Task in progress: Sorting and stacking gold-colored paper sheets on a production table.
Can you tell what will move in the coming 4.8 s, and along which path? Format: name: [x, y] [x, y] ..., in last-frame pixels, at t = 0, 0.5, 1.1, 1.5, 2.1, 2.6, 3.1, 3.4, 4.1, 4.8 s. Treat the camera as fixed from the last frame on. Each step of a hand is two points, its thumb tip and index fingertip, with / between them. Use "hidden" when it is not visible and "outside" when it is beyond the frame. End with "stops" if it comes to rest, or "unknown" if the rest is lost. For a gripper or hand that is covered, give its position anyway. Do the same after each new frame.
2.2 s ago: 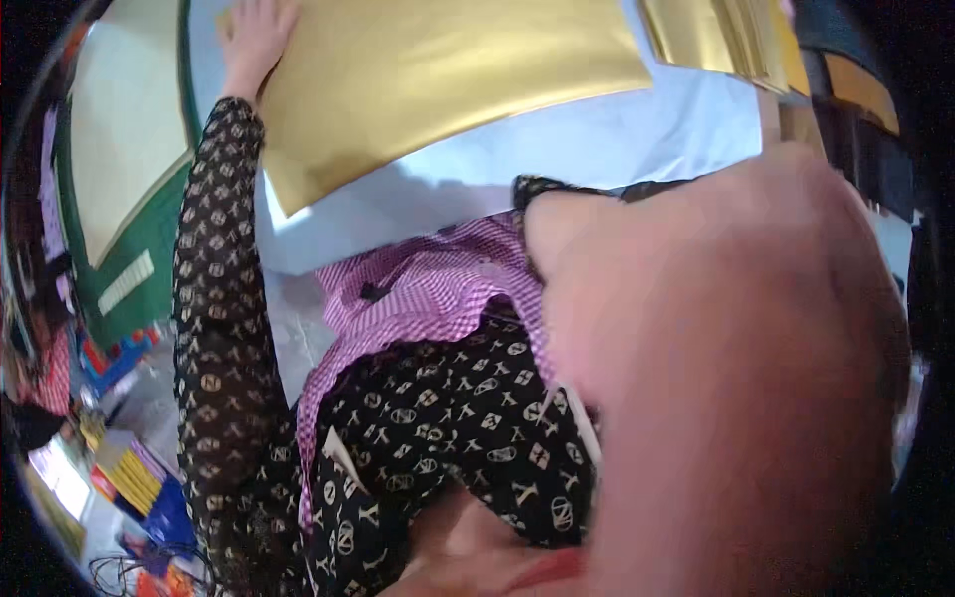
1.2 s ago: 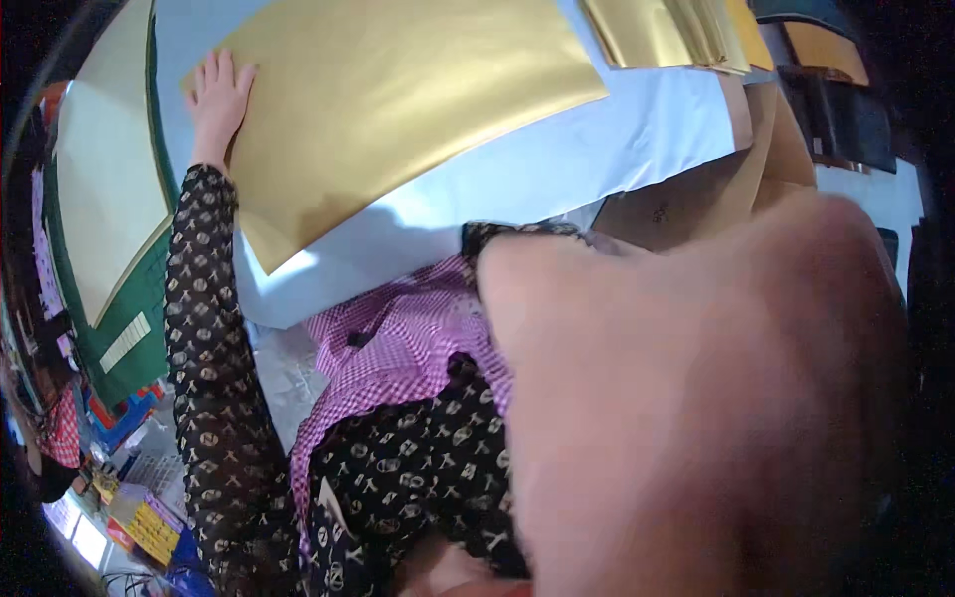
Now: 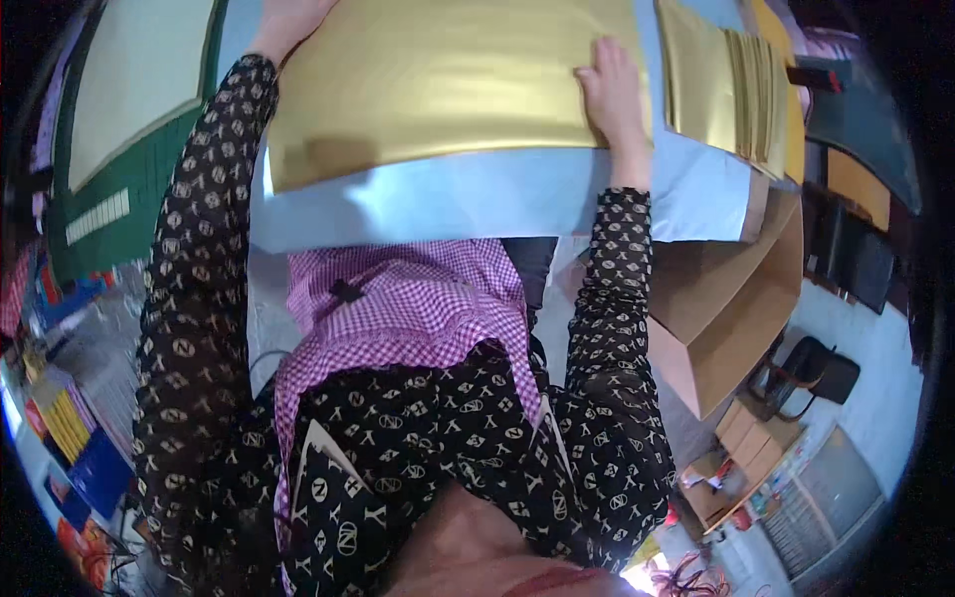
left hand: outside outside [603, 224]/[603, 160] [584, 217]/[576, 151] [505, 227]/[479, 160] [397, 226]/[345, 178] [365, 219]/[312, 181] [364, 217]/[312, 179] [369, 220]/[315, 180] [356, 223]/[305, 184]
right hand: [577, 67]/[592, 43] [600, 75]/[615, 48] [598, 74]/[613, 44] [602, 72]/[617, 45] [608, 74]/[622, 47] [612, 75]/[625, 46] [608, 79]/[623, 50] [416, 111]/[422, 60] [567, 91]/[590, 61] [390, 100]/[396, 53]

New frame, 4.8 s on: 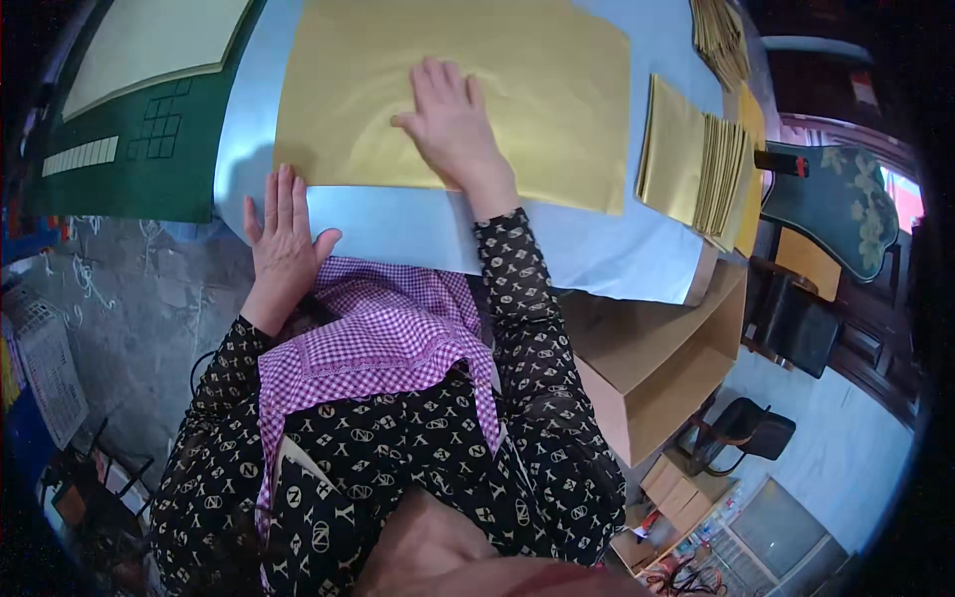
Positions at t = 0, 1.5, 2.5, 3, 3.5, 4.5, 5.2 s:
left hand: [333, 231]/[295, 179] [330, 238]/[292, 183] [320, 228]/[288, 176] [312, 225]/[282, 172] [316, 221]/[282, 171] [330, 226]/[294, 174] [433, 235]/[420, 163]
right hand: [398, 120]/[417, 77] [496, 12]/outside [456, 143]/[486, 100] [479, 188]/[518, 152] [571, 214]/[609, 199] [503, 173]/[526, 136] [583, 178]/[604, 154]

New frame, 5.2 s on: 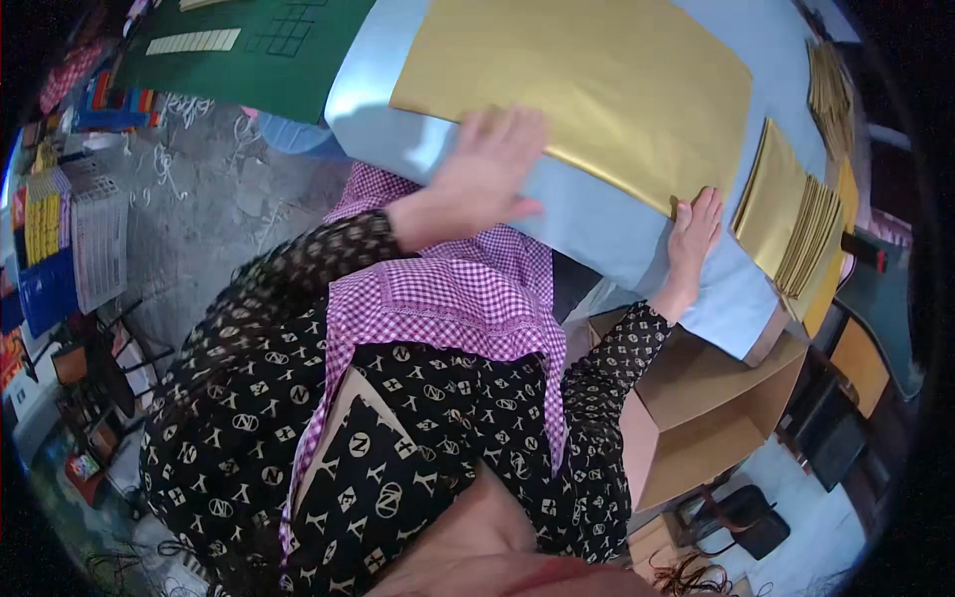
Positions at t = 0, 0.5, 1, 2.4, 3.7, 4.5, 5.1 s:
left hand: [534, 206]/[540, 133] [622, 260]/[641, 199] [470, 170]/[457, 106] [477, 11]/outside unknown

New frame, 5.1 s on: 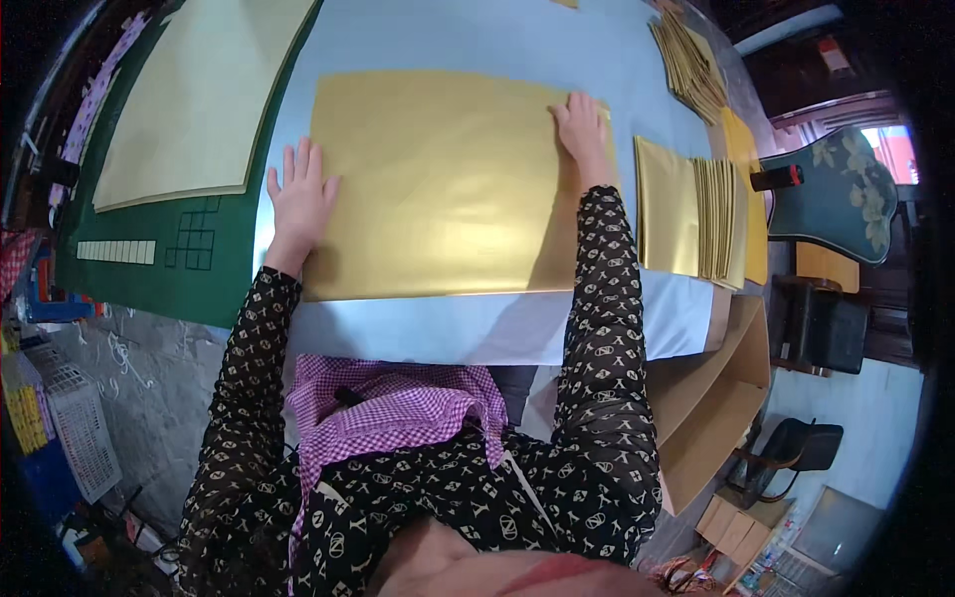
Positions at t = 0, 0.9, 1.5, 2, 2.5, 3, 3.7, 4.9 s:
left hand: [331, 178]/[312, 147] [338, 173]/[315, 144] [336, 168]/[314, 140] [466, 132]/[451, 99] [376, 109]/[359, 77] [375, 112]/[356, 82] [381, 111]/[361, 82] [383, 111]/[367, 79]
right hand: [548, 112]/[559, 100] [480, 111]/[489, 82] [477, 115]/[490, 85] [474, 116]/[485, 87] [474, 112]/[489, 82] [474, 114]/[488, 86] [479, 118]/[489, 88] [537, 193]/[552, 160]

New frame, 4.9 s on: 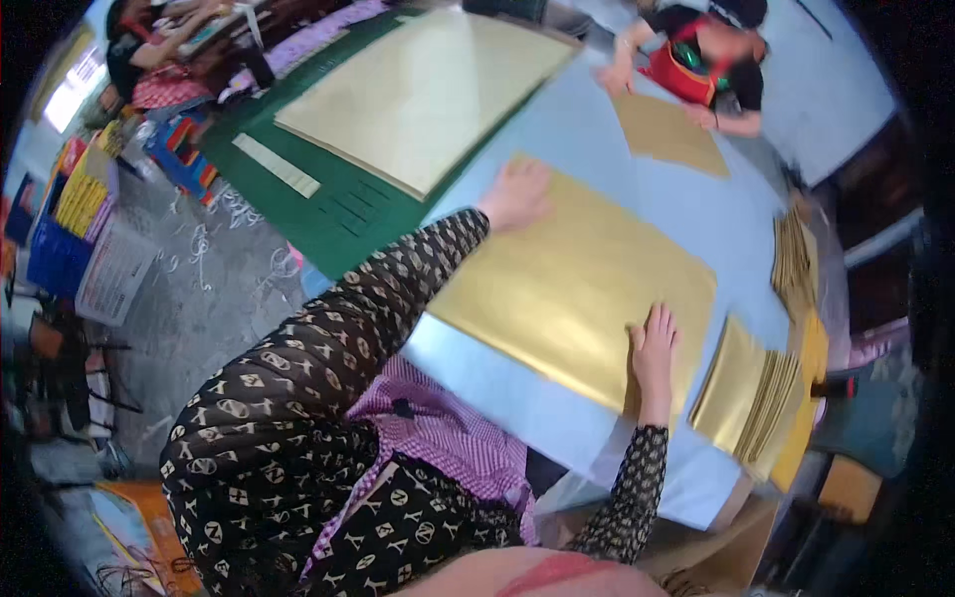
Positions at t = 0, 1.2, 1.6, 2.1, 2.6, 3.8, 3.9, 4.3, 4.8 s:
left hand: [546, 206]/[544, 173] [528, 189]/[531, 158] [537, 190]/[534, 161] [529, 192]/[533, 162] [539, 196]/[537, 164] [617, 433]/[639, 388] [608, 430]/[630, 384] [547, 411]/[561, 360] [444, 354]/[439, 301]
right hand: [633, 329]/[656, 307] [586, 343]/[619, 321] [655, 401]/[683, 389] [639, 320]/[660, 299] [663, 332]/[686, 315] [667, 323]/[685, 304] stops

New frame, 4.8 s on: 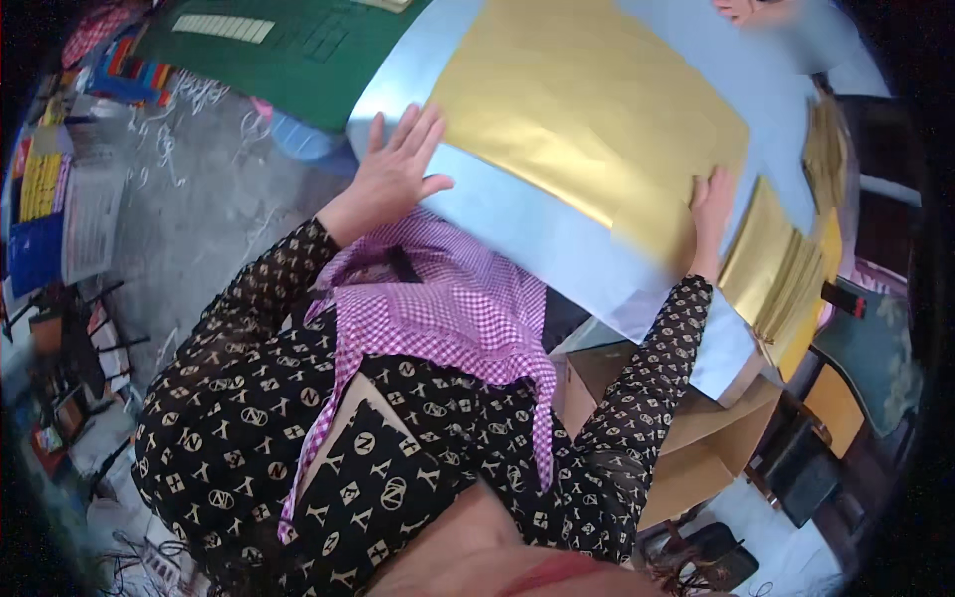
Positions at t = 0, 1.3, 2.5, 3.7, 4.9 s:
left hand: [446, 184]/[437, 123] [451, 192]/[442, 130] [437, 198]/[430, 132] [449, 166]/[447, 121] [434, 152]/[453, 137]
right hand: [699, 178]/[718, 166] [633, 71]/[652, 61] [668, 92]/[677, 85] [506, 213]/[534, 168] [592, 213]/[616, 180]

